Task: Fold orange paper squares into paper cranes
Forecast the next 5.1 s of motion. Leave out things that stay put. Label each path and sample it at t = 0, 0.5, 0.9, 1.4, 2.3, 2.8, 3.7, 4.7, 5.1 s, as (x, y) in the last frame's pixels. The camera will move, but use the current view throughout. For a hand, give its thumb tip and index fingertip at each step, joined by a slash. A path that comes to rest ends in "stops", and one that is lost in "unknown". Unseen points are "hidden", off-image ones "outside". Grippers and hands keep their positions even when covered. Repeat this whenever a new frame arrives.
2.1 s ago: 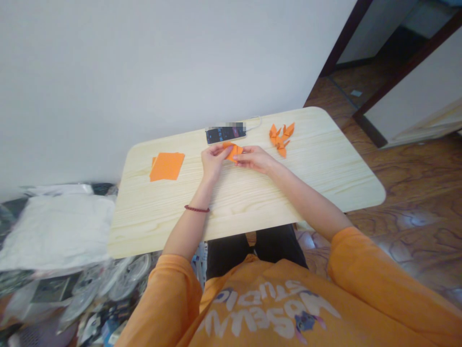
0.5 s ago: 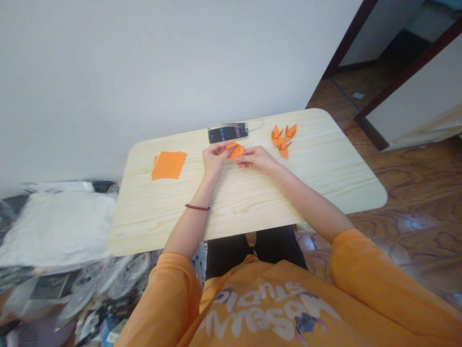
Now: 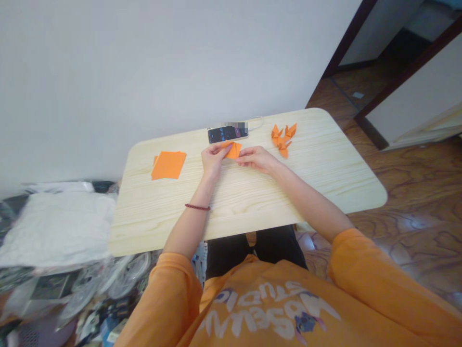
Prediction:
partly folded orange paper crane: (233, 150) (233, 151) (233, 153) (238, 160) (241, 161) (241, 159) (240, 161) stops
left hand: (232, 146)/(228, 143) (233, 146)/(229, 143) (234, 148)/(230, 146) (241, 154)/(237, 153) (244, 159)/(241, 159) (245, 158)/(241, 158) (246, 161)/(241, 159) stops
right hand: (234, 163)/(238, 158) (232, 161)/(237, 160) (238, 159)/(238, 158) (235, 154)/(236, 147) (238, 148)/(239, 150) (237, 146)/(239, 150) (236, 150)/(238, 151) (237, 144)/(243, 151) (240, 136)/(242, 148)

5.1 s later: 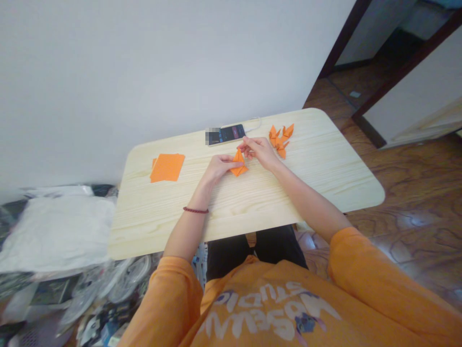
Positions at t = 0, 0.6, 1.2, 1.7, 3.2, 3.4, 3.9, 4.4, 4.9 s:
partly folded orange paper crane: (238, 164) (238, 163) (235, 157) (235, 156) (237, 160) (233, 157) (233, 157) stops
left hand: (244, 165)/(241, 162) (244, 163)/(240, 161) (239, 156)/(234, 156) (238, 155)/(235, 155) (239, 160)/(236, 160) (236, 156)/(233, 157) (236, 156)/(231, 156) (234, 156)/(231, 154) (230, 154)/(232, 152)
right hand: (238, 137)/(240, 149) (235, 148)/(241, 150) (236, 154)/(239, 153) stops

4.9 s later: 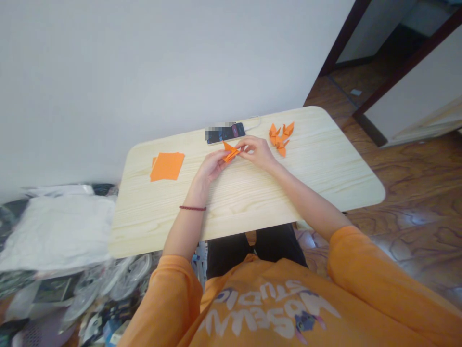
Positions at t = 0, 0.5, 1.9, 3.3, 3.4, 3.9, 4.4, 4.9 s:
partly folded orange paper crane: (231, 152) (231, 153) (232, 154) (239, 147) (239, 147) (233, 151) stops
left hand: (230, 153)/(232, 151) (225, 141)/(230, 148) (239, 157)/(234, 151) (234, 154)/(233, 149) (231, 150)/(232, 147) (229, 149)/(228, 144) (234, 152)/(232, 147) (234, 149)/(229, 146)
right hand: (236, 153)/(235, 152) (240, 149)/(234, 152) (235, 149)/(241, 154) (243, 143)/(247, 147) (242, 144)/(247, 148) (236, 155)/(234, 146) (236, 148)/(238, 147) (237, 148)/(241, 145)

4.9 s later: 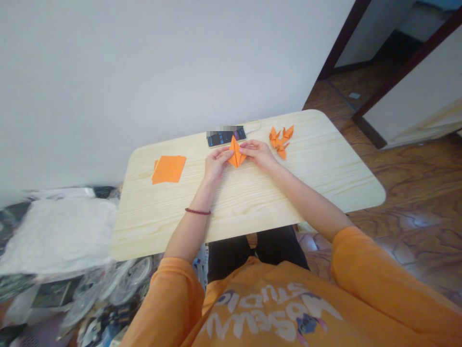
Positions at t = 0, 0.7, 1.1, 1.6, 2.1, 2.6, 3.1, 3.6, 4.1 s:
left hand: (234, 151)/(230, 148) (234, 150)/(226, 145) (231, 148)/(229, 151) (219, 140)/(221, 150) (231, 150)/(226, 145) (233, 153)/(227, 147) stops
right hand: (238, 150)/(242, 147) (232, 161)/(239, 151) (235, 169)/(238, 158) (238, 160)/(243, 151) (238, 153)/(239, 147) (240, 152)/(240, 147) (241, 150)/(241, 147) (241, 154)/(240, 147) (244, 148)/(241, 150)

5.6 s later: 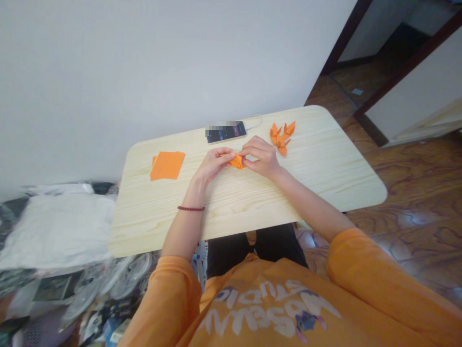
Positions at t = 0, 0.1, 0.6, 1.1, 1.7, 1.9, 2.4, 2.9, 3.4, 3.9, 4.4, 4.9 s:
left hand: (237, 155)/(234, 156) (237, 155)/(234, 156) (237, 155)/(234, 157) (233, 153)/(231, 153) (235, 154)/(230, 153) (233, 149)/(231, 151) (227, 146)/(228, 148) (236, 153)/(232, 146) (237, 151)/(233, 145) (237, 152)/(232, 148) (240, 157)/(230, 154) (243, 160)/(235, 156)
right hand: (240, 155)/(239, 158) (240, 155)/(239, 158) (240, 156)/(237, 159) (238, 151)/(237, 157) (233, 158)/(236, 152) (234, 156)/(237, 151) (236, 152)/(239, 150) stops

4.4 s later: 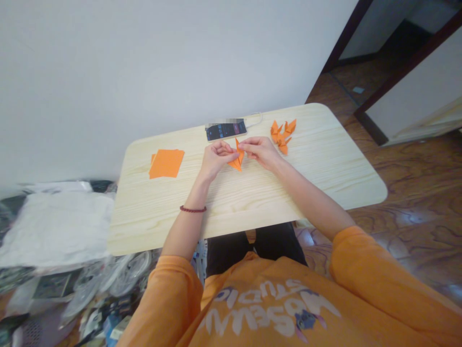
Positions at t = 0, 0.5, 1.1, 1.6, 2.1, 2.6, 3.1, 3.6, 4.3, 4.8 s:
left hand: (240, 155)/(230, 152) (243, 158)/(235, 154) (248, 157)/(235, 157) (245, 157)/(234, 157) (244, 157)/(235, 155) (245, 157)/(239, 155) (246, 160)/(240, 157) (245, 159)/(239, 156) (242, 156)/(232, 153) (239, 153)/(230, 151)
right hand: (236, 147)/(239, 147) (236, 145)/(240, 148) (235, 143)/(241, 146) (237, 142)/(241, 146) (240, 136)/(239, 143) (238, 144)/(241, 145) (240, 137)/(244, 145) (244, 131)/(245, 143) (236, 145)/(240, 148) (236, 144)/(241, 147)

